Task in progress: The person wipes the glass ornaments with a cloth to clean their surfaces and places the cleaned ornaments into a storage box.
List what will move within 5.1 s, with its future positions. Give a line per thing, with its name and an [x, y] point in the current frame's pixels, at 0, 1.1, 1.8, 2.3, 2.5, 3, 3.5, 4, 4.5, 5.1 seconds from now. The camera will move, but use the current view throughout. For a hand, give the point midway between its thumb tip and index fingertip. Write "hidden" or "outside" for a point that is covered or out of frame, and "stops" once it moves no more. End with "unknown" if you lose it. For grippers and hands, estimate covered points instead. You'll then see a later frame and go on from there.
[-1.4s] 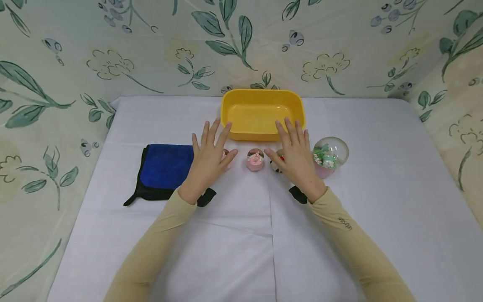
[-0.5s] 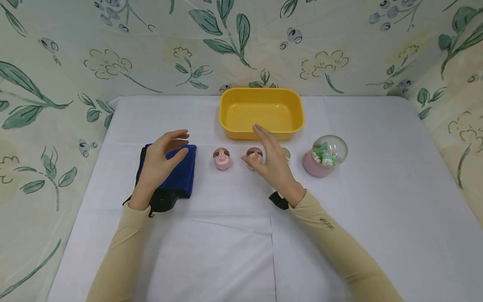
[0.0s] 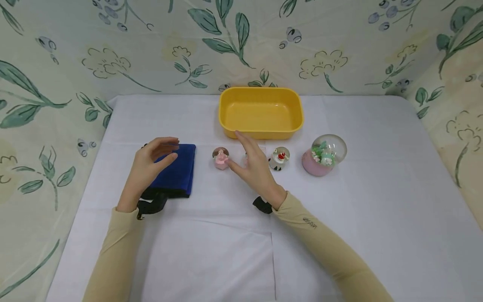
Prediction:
blue cloth with black edging: [168, 172] [168, 172] [169, 169] [169, 169] [169, 169] [170, 166] [187, 156] [210, 151] [229, 147] [236, 145]
small glass globe with pink base: [221, 158] [221, 158] [222, 159] [220, 161] [220, 162] [218, 163] [229, 155] [247, 145] [263, 139] [266, 135]
left hand: [179, 147] [188, 165] [190, 168] [190, 172] [189, 172] [182, 161] [191, 149] [209, 139] [224, 132] [231, 127]
right hand: [235, 147] [223, 155] [223, 160] [225, 163] [224, 164] [224, 165] [232, 157] [251, 146] [266, 141] [274, 136]

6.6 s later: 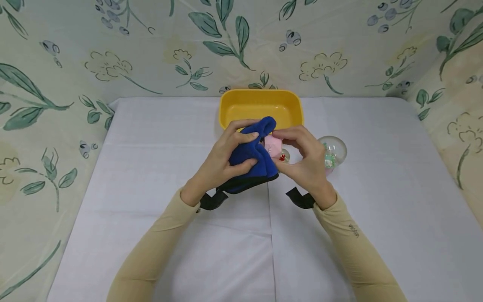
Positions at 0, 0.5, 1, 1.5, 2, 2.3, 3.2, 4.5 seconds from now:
left hand: [262, 148] [262, 154] [251, 143] [255, 150] [255, 148] [252, 144] [256, 153] [255, 152]

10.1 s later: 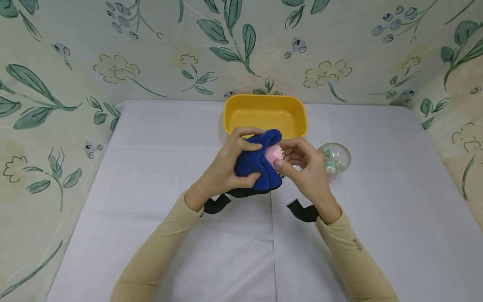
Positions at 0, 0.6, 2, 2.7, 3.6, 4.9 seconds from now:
blue cloth with black edging: [257, 162] [251, 163] [247, 155] [251, 158] [254, 161] [256, 163]
small glass globe with pink base: [272, 154] [269, 157] [280, 149] [288, 149] [277, 157] [278, 157]
left hand: [265, 161] [260, 155] [248, 146] [253, 148] [260, 151] [265, 156]
right hand: [281, 153] [277, 159] [293, 153] [288, 148] [284, 159] [289, 158]

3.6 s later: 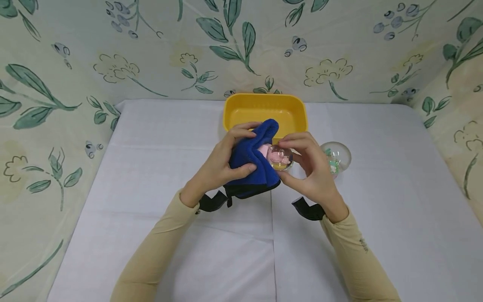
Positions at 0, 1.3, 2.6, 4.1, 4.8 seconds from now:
left hand: [259, 151] [264, 156] [260, 157] [257, 151] [263, 161]

